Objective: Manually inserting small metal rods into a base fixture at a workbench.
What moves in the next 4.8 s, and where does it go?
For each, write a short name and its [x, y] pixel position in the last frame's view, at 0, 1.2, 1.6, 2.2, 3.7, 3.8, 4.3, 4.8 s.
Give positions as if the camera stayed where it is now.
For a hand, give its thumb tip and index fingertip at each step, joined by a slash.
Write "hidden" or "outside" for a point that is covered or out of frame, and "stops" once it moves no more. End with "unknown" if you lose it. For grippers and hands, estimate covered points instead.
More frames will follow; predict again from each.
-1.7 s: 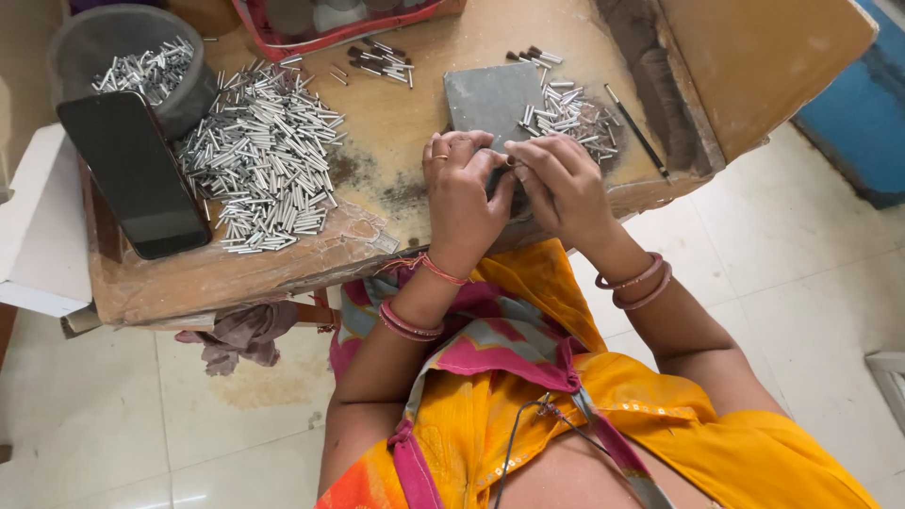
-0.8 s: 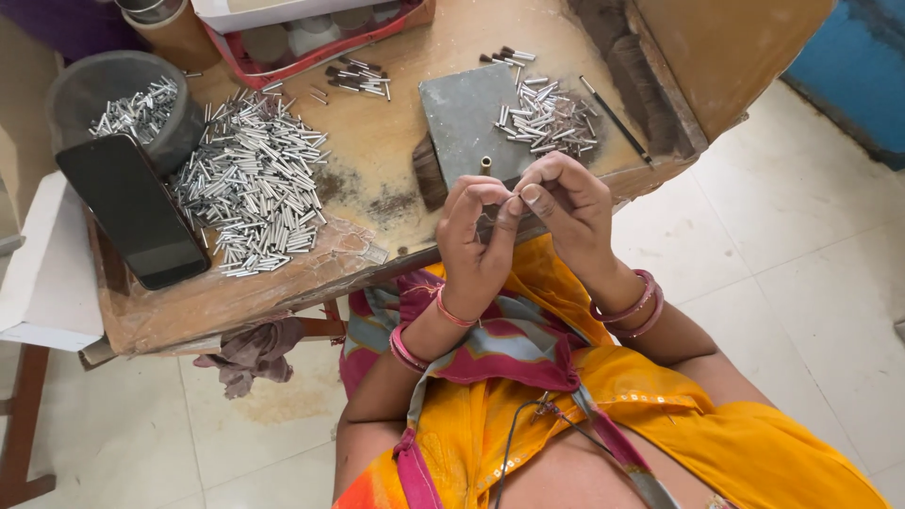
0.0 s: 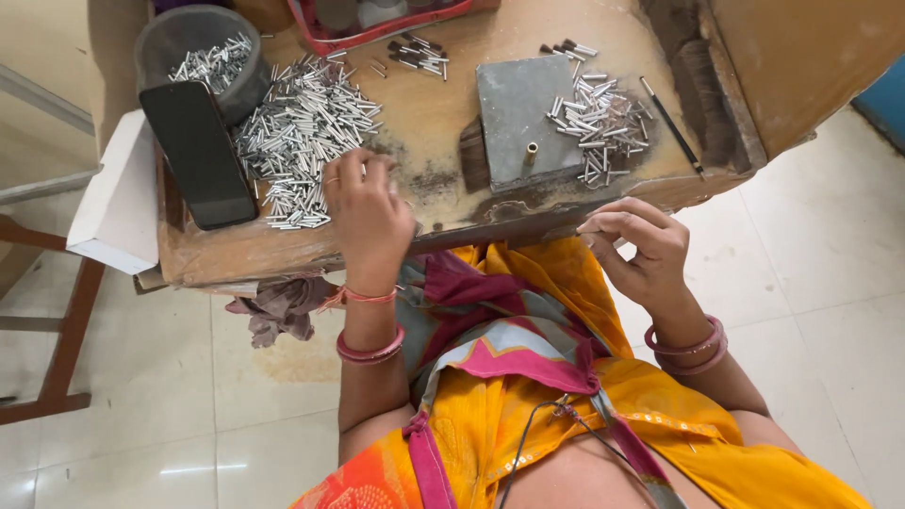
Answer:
tuft of brown bristles: [583, 232] [576, 240] [572, 245] [565, 228] [585, 243] [585, 244] [580, 244] [587, 246]
left hand: [390, 187]/[389, 165] [382, 172]/[381, 153] [411, 169]/[415, 158] [555, 223]/[563, 213] [567, 245]/[559, 238] [568, 247]/[560, 240] stops
right hand: [588, 232]/[590, 225] [578, 240]/[584, 232] [573, 243]/[581, 237] [582, 230]/[575, 230] [602, 247]/[596, 240] [600, 249]/[593, 241] [586, 249]/[584, 237] [594, 248]/[595, 232]

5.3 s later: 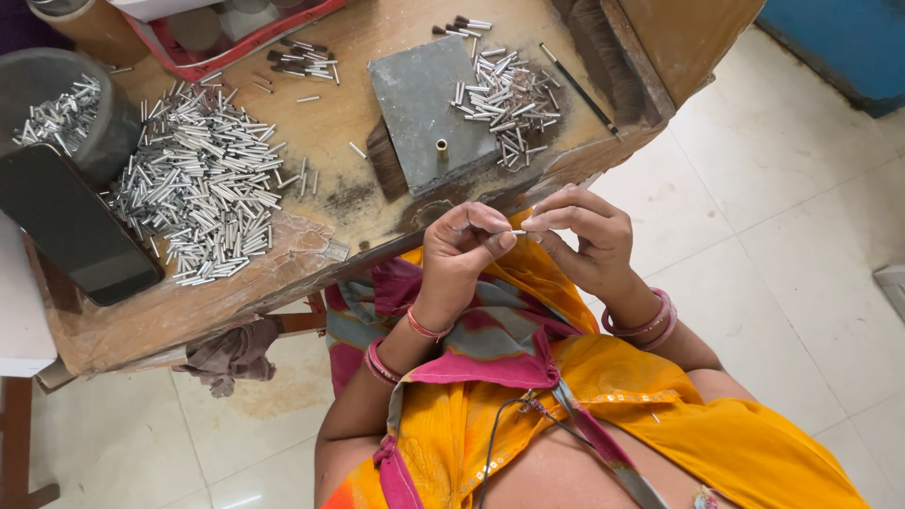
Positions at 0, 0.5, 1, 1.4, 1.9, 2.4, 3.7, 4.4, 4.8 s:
small silver metal tube: [518, 233] [516, 234] [515, 232] [513, 227] [517, 229] [516, 232] [553, 249] [525, 240] [535, 240]
left hand: [509, 237]/[500, 232] [505, 230]/[499, 241] [512, 235]/[500, 236] [509, 229]/[498, 233] [507, 227]/[505, 242] [511, 233]/[499, 240] [551, 253]/[536, 253] [519, 237]/[507, 243] [523, 240]/[513, 252]

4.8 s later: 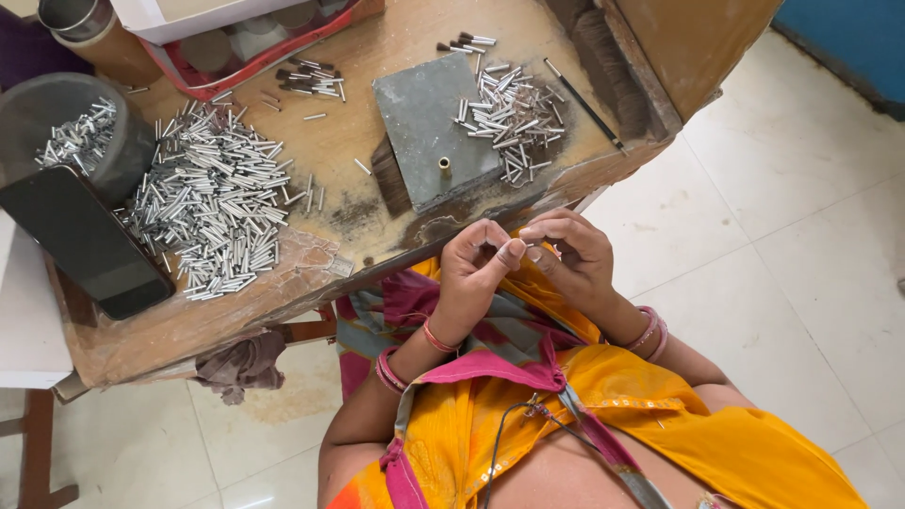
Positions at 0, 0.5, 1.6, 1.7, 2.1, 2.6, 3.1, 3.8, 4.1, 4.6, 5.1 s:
small silver metal tube: [530, 245] [521, 242] [524, 238] [525, 238] [525, 241] [529, 245] [527, 249] [528, 206] hidden hidden hidden
left hand: [519, 245]/[509, 256] [519, 243]/[511, 258] [535, 246]/[521, 260] [535, 247]/[520, 260] [534, 250]/[521, 264] [526, 247]/[512, 260] [526, 254]/[512, 261] [513, 247]/[497, 242] [437, 227]/[419, 183] [405, 210]/[380, 168] [360, 207]/[375, 171]
right hand: [530, 252]/[529, 233] [528, 242]/[523, 235] [531, 233]/[525, 230] [532, 233]/[526, 230] [528, 241]/[525, 230] [539, 247]/[532, 237] [535, 247]/[532, 237] [536, 200]/[533, 195] [549, 108]/[555, 95] [452, 182]/[433, 166] [424, 216]/[408, 206]

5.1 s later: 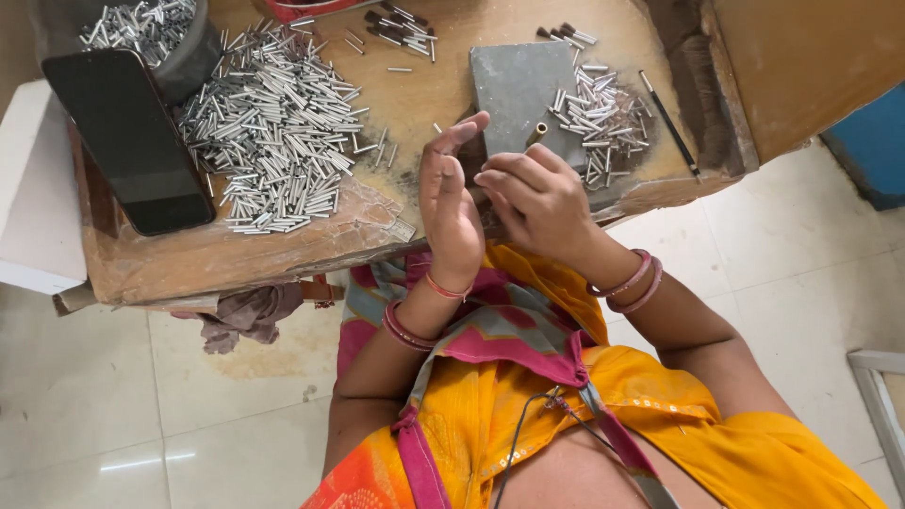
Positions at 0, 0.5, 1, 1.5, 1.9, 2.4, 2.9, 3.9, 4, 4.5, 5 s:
tuft of brown bristles: hidden [470, 169] [482, 161] [477, 168] [475, 166] [536, 227] [534, 220] [553, 241] [554, 243] [557, 247] [561, 252]
left hand: [448, 161]/[469, 129] [454, 186]/[464, 155] [466, 169]/[465, 158] [472, 174]/[474, 165] [472, 173]/[472, 158] [522, 236]/[543, 215] [522, 214]/[525, 210] [545, 244]/[544, 245] [547, 245]/[545, 246] [551, 253]/[548, 252] [557, 259]/[552, 260]
right hand: [495, 187]/[485, 174] [483, 181]/[483, 166] [504, 165]/[508, 155] [505, 221]/[502, 205] [503, 222]/[504, 215] [549, 229]/[542, 221] [535, 264]/[535, 242] [564, 241]/[564, 231] [566, 238]/[566, 231] [569, 234]/[572, 226] [571, 234]/[573, 226]

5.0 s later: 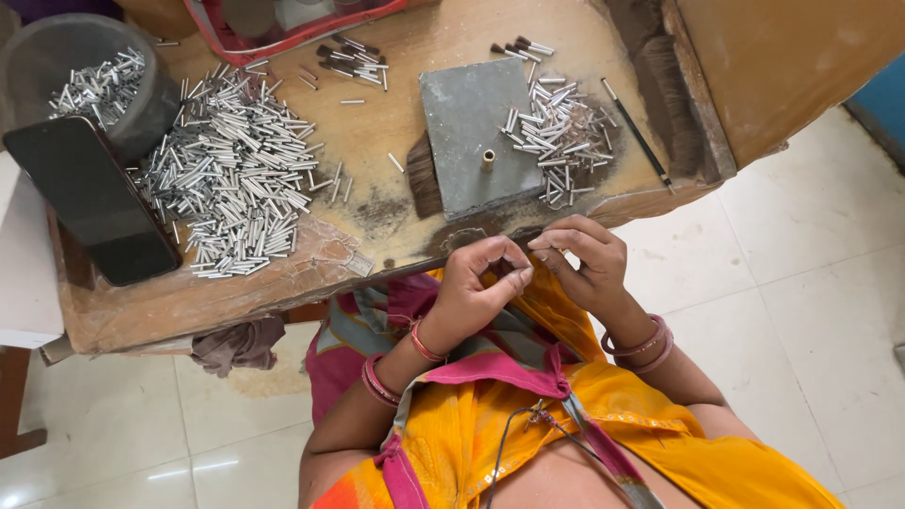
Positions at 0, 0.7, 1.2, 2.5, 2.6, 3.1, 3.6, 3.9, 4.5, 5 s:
tuft of brown bristles: [530, 266] [536, 273] [541, 273] [536, 277] [536, 277] [538, 279] [538, 280] [536, 280] [535, 284] [548, 261]
left hand: [526, 273]/[521, 275] [529, 279]/[525, 278] [530, 277]/[526, 276] [529, 285]/[528, 276] [529, 286]/[528, 276] [531, 285]/[530, 276] [531, 285]/[531, 278] [531, 285]/[529, 278] [532, 287]/[532, 280] [519, 252]/[538, 259]
right hand: [539, 247]/[540, 239] [560, 256]/[556, 250] [562, 261]/[556, 260] [548, 269]/[543, 267] [548, 269]/[543, 267] [549, 274]/[542, 270] [549, 277]/[544, 271] [548, 276]/[543, 271] [545, 279]/[541, 274] [557, 257]/[553, 251]

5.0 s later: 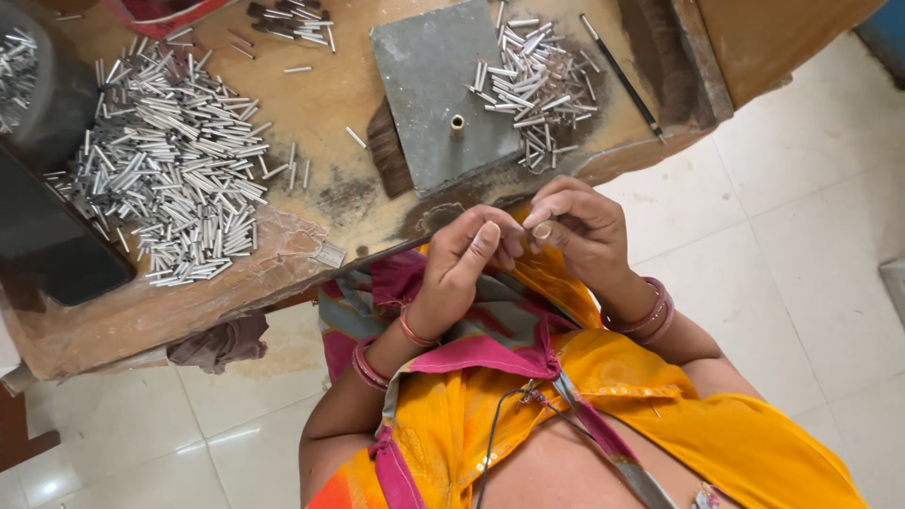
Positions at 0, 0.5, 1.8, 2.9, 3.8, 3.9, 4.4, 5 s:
tuft of brown bristles: [527, 233] [516, 226] [476, 133] [457, 128] [460, 124] [465, 126] [485, 159] [481, 213]
small brass tube: [457, 126] [457, 126] [474, 143] [452, 139] [458, 133] [461, 135] [465, 145] [465, 145]
left hand: [495, 228]/[516, 233] [512, 229]/[514, 230] [477, 154]/[463, 135] [467, 156]/[452, 125] [467, 151]/[454, 122] [470, 150]/[456, 120] [484, 176]/[471, 163] [471, 217]/[468, 214]
right hand: [538, 228]/[533, 222] [524, 230]/[528, 218] [495, 122]/[487, 113] [478, 155]/[451, 105] [484, 139]/[457, 100] [478, 132]/[460, 103] [501, 147]/[500, 149] [494, 217]/[482, 207]

